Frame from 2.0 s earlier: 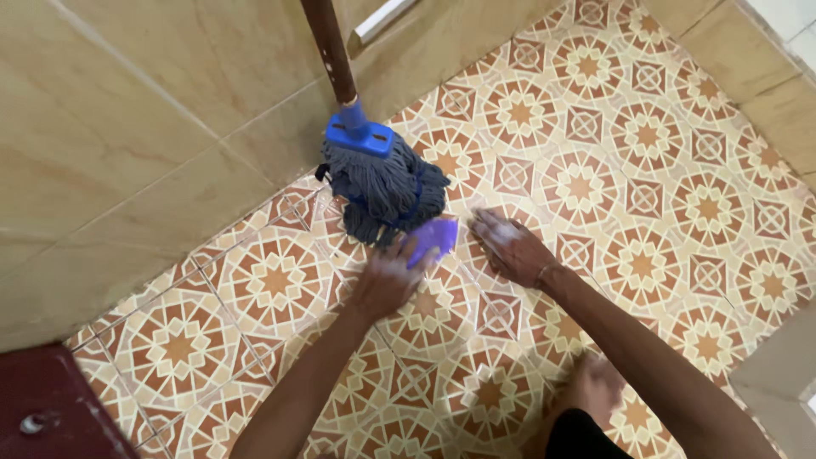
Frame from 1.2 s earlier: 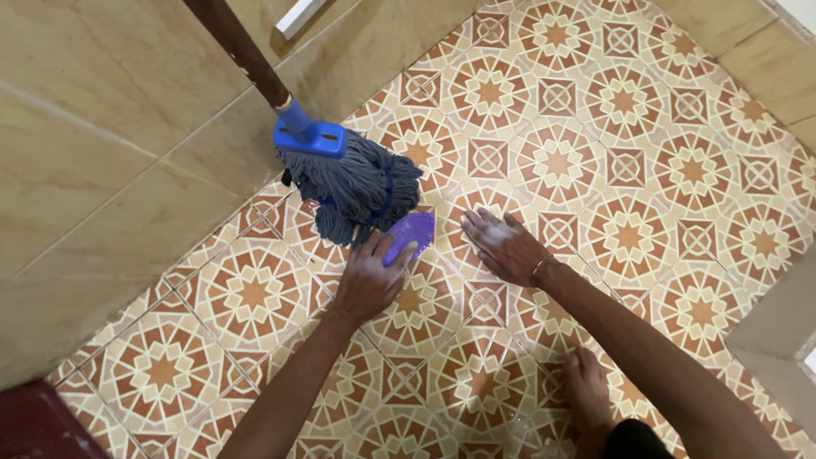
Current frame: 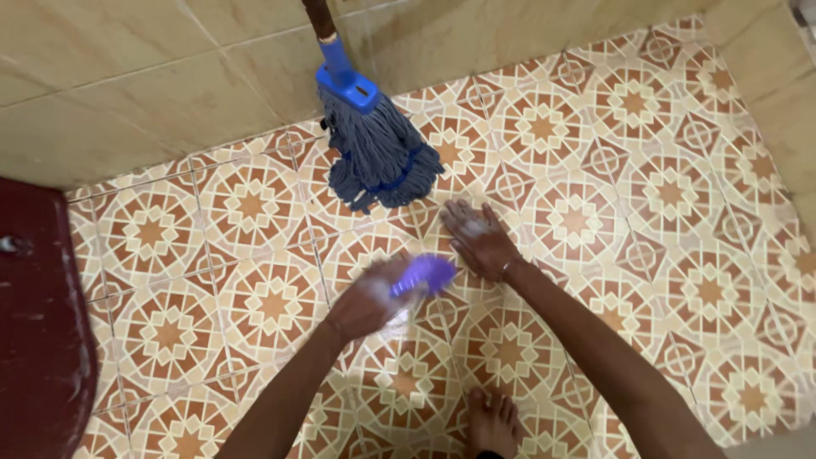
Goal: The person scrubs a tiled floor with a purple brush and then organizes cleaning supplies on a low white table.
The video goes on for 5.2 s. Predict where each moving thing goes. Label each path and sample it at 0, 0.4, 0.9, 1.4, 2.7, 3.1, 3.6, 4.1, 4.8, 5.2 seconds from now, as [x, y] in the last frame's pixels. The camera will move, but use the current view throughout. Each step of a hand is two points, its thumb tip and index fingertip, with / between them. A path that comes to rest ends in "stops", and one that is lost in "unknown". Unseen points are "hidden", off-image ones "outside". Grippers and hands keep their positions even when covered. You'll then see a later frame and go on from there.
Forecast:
purple scrub brush: [422, 277] [426, 311] [391, 320] [400, 309] [310, 309] [315, 302] [322, 293] [332, 259] [358, 234] [375, 224]
left hand: [410, 297]/[426, 286] [414, 332]/[429, 321] [381, 340]/[396, 328] [386, 334]/[403, 318] [303, 336]/[314, 312] [304, 329]/[317, 305] [312, 312]/[327, 294] [327, 291]/[338, 264] [356, 268]/[365, 240] [372, 258]/[379, 227]
right hand: [452, 243]/[443, 211] [451, 249]/[443, 218] [447, 264]/[438, 231] [448, 271]/[440, 239] [440, 270]/[437, 234] [440, 269]/[436, 234] [438, 270]/[434, 236] [442, 272]/[437, 237] [446, 275]/[443, 240] [455, 276]/[451, 240]

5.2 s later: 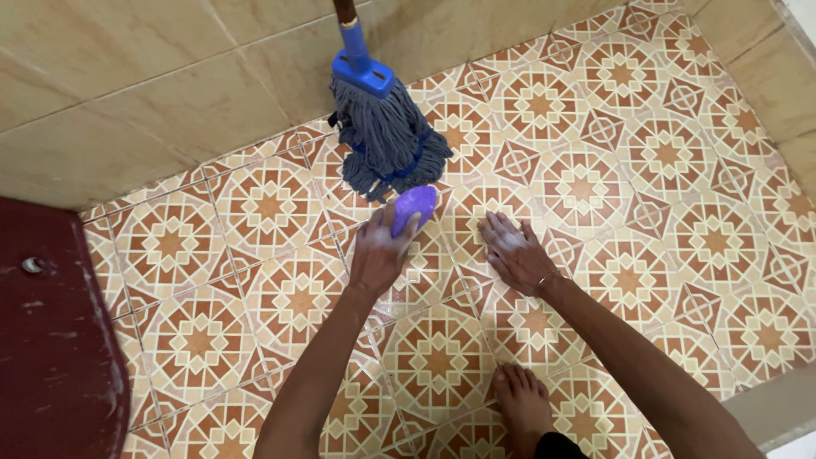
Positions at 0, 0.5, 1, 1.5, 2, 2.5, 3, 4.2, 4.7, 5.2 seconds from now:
purple scrub brush: [412, 212] [458, 294] [429, 265] [432, 256] [344, 229] [418, 233] [429, 307] [280, 327] [306, 297] [303, 317]
left hand: [411, 245]/[416, 214] [440, 318]/[459, 302] [416, 289]/[435, 270] [421, 279]/[437, 262] [348, 255]/[349, 230] [413, 264]/[421, 238] [414, 335]/[433, 315] [306, 345]/[285, 325] [337, 315]/[309, 295] [319, 333]/[308, 318]
right hand: [490, 257]/[482, 222] [493, 254]/[489, 219] [492, 254]/[488, 220] [490, 254]/[485, 220] [488, 253]/[484, 219] [488, 253]/[483, 219] [472, 252]/[465, 219] [391, 262]/[375, 232] stops

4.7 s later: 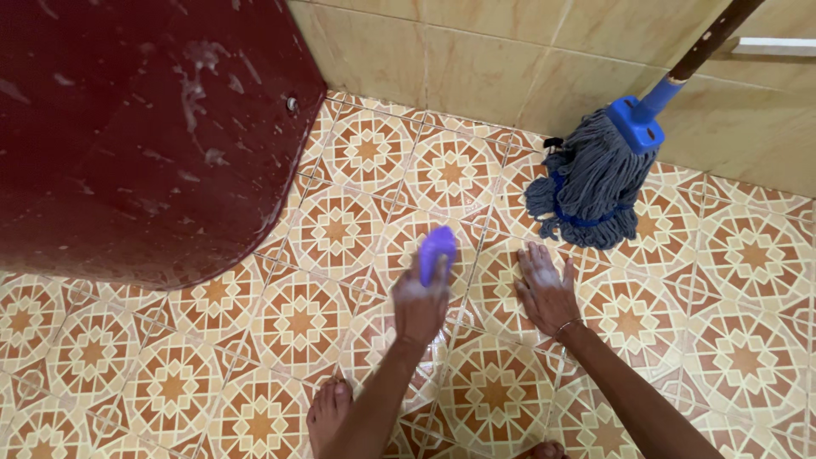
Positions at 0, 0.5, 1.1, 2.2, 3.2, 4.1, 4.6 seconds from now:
purple scrub brush: [436, 256] [428, 268] [430, 223] [484, 242] [483, 200] [516, 216] [511, 211]
left hand: [448, 287]/[440, 256] [431, 289]/[430, 273] [435, 257]/[436, 224] [467, 272]/[489, 246] [481, 234]/[488, 202] [501, 245]/[520, 221] [500, 235]/[513, 216]
right hand: [519, 283]/[524, 249] [522, 287]/[527, 253] [526, 294]/[531, 260] [526, 298]/[533, 263] [526, 298]/[534, 264] [547, 306]/[564, 274] [545, 303]/[561, 272]

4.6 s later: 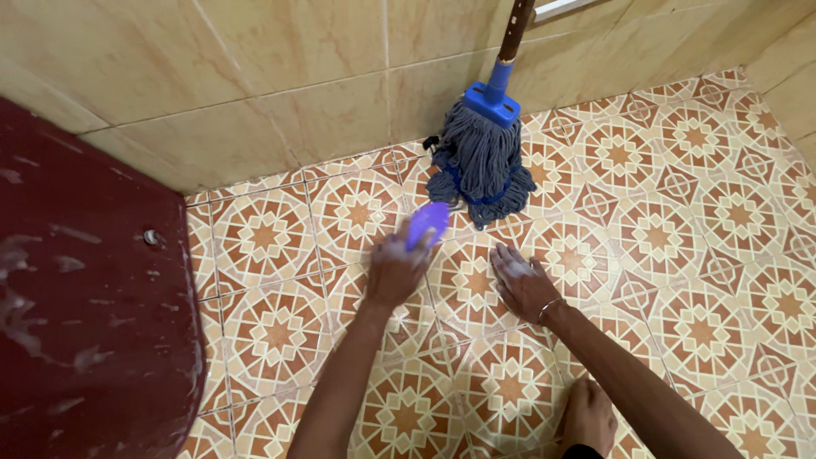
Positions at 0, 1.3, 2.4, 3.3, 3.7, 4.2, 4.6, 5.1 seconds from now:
purple scrub brush: [426, 227] [391, 206] [416, 174] [332, 181] [303, 185] [362, 167] [367, 158] [309, 173]
left hand: [429, 253]/[430, 230] [403, 237]/[394, 208] [424, 204]/[420, 174] [352, 202]/[334, 177] [331, 201]/[305, 180] [371, 193]/[367, 164] [371, 184]/[375, 155] [322, 201]/[314, 172]
right hand: [498, 285]/[495, 251] [445, 218]/[432, 188] [457, 223]/[441, 197] [450, 218]/[441, 195] stops

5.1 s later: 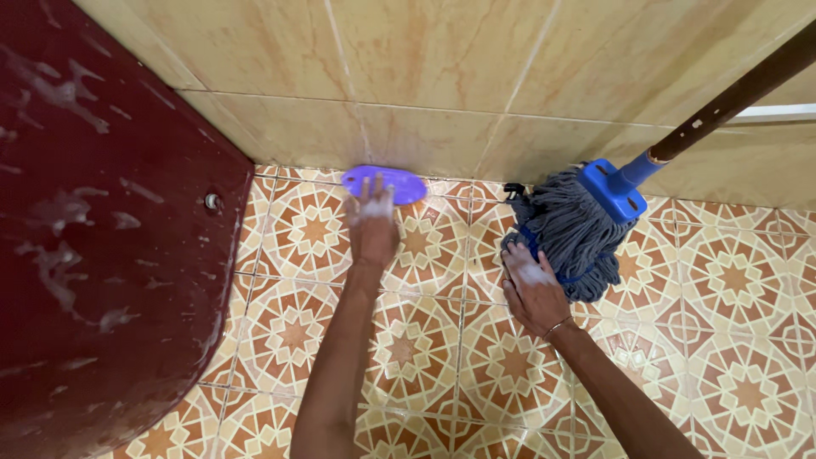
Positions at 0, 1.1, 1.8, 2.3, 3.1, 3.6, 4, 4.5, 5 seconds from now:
purple scrub brush: [384, 185] [381, 185] [446, 230] [419, 283] [414, 266] [450, 251] [462, 249] [465, 230] [367, 207]
left hand: [385, 216]/[389, 185] [384, 223]/[388, 184] [432, 263]/[453, 234] [401, 315]/[424, 286] [426, 298]/[412, 265] [460, 273]/[452, 241] [470, 279]/[460, 242] [478, 260]/[464, 225] [384, 228]/[364, 200]

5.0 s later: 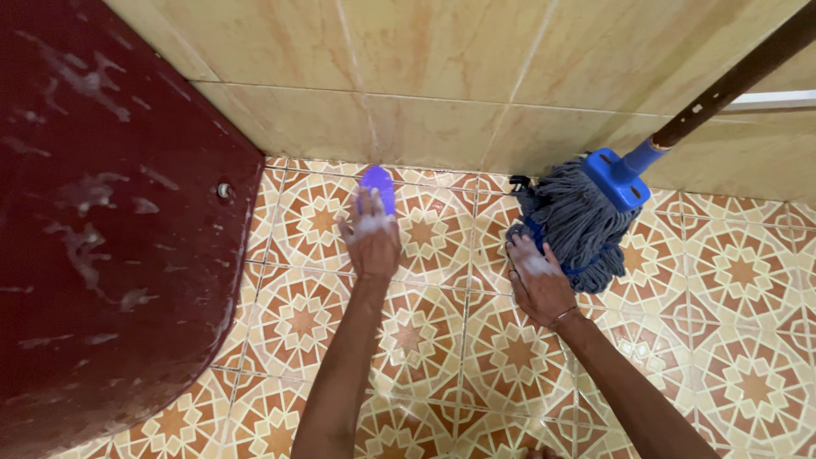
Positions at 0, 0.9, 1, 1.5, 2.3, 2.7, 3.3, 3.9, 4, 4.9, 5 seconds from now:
purple scrub brush: [376, 195] [459, 214] [463, 235] [392, 254] [328, 274] [254, 284] [337, 279] [310, 343] [284, 350] [245, 344] [244, 352]
left hand: [392, 216]/[373, 188] [468, 241]/[458, 209] [469, 265]/[461, 228] [401, 282]/[390, 249] [337, 303]/[323, 268] [278, 297]/[247, 276] [352, 307]/[331, 275] [331, 370]/[303, 340] [311, 368]/[277, 347] [263, 367]/[239, 340] [259, 378]/[237, 350]
right hand: [513, 275]/[510, 244] [513, 275]/[509, 244] [513, 276]/[507, 243] [483, 264]/[486, 234] [418, 283]/[420, 242] [420, 283]/[420, 241] [417, 282]/[417, 240] [417, 278]/[419, 238] [417, 279]/[418, 240] [398, 319]/[396, 274] [398, 322]/[397, 276]

